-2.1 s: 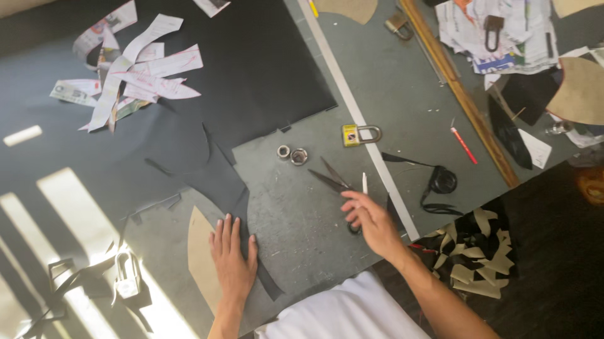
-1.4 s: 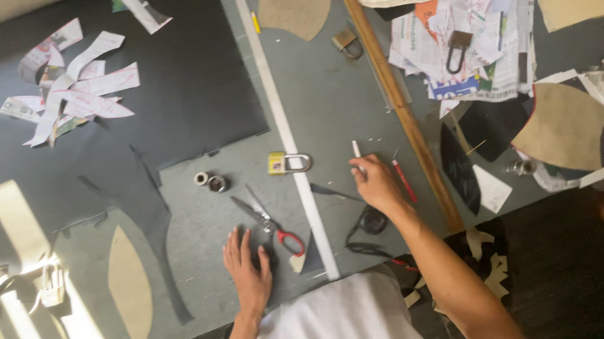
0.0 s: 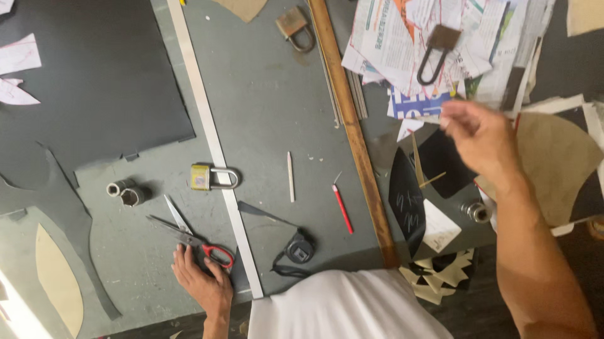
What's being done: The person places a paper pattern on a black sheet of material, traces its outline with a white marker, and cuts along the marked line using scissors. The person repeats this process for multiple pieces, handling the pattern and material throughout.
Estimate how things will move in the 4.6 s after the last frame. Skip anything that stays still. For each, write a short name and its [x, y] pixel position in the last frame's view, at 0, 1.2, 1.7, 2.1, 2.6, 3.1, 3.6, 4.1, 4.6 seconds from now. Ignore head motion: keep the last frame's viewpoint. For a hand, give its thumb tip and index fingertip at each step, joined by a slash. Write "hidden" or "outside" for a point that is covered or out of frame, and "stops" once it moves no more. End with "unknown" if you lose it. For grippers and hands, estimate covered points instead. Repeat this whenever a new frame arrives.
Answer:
black leaf-shaped piece with white writing: [407, 202] [393, 176] [330, 180] [314, 180] stops
rusty long-shackle padlock: [438, 52] [438, 52] [438, 52] [438, 52] [438, 52] [438, 52] [309, 111] [282, 106] [268, 135]
left hand: [207, 261]/[188, 249] [203, 269]/[183, 257] [202, 269]/[182, 257] [203, 268]/[182, 256] [216, 270]/[194, 262] [220, 267]/[197, 258] [218, 268]/[195, 258] [195, 297]/[186, 278] [128, 295]/[131, 282]
right hand: [445, 125]/[444, 112] [401, 194]/[406, 187] [342, 207]/[344, 173] [405, 87]/[403, 66] unknown

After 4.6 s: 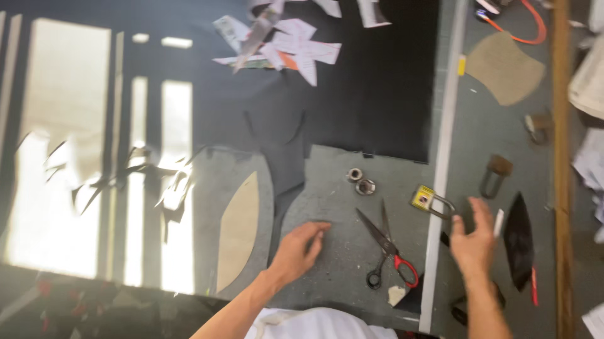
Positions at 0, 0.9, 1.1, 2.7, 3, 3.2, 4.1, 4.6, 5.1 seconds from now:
tan leaf-shaped pattern: [238, 231] [238, 231] [238, 231] [238, 231] [238, 231] [243, 216] [262, 61] stops
left hand: [318, 237]/[325, 227] [241, 214]/[223, 192] [244, 220]/[232, 200] [251, 64]/[247, 55] [247, 183]/[226, 158] [250, 218]/[238, 200] [309, 117]/[299, 93] [335, 274]/[332, 239] [367, 302]/[385, 276]
right hand: [456, 218]/[470, 198] [428, 272]/[437, 259] [429, 266]/[437, 252] unknown

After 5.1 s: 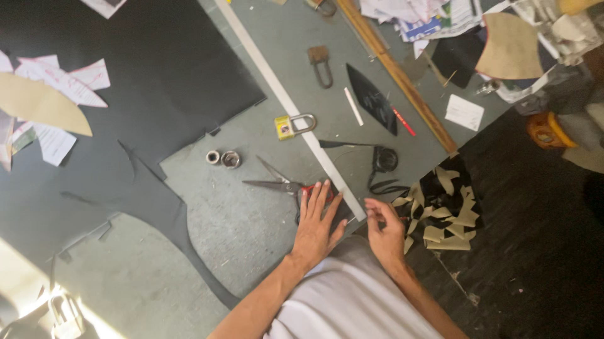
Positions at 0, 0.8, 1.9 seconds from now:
newspaper sheet with green photo: [457, 14] [457, 14] outside
left hand: [344, 223]/[339, 194] [407, 134]/[403, 113] [461, 43]/[432, 9]
right hand: [371, 211]/[369, 199] [505, 36]/[506, 24] outside

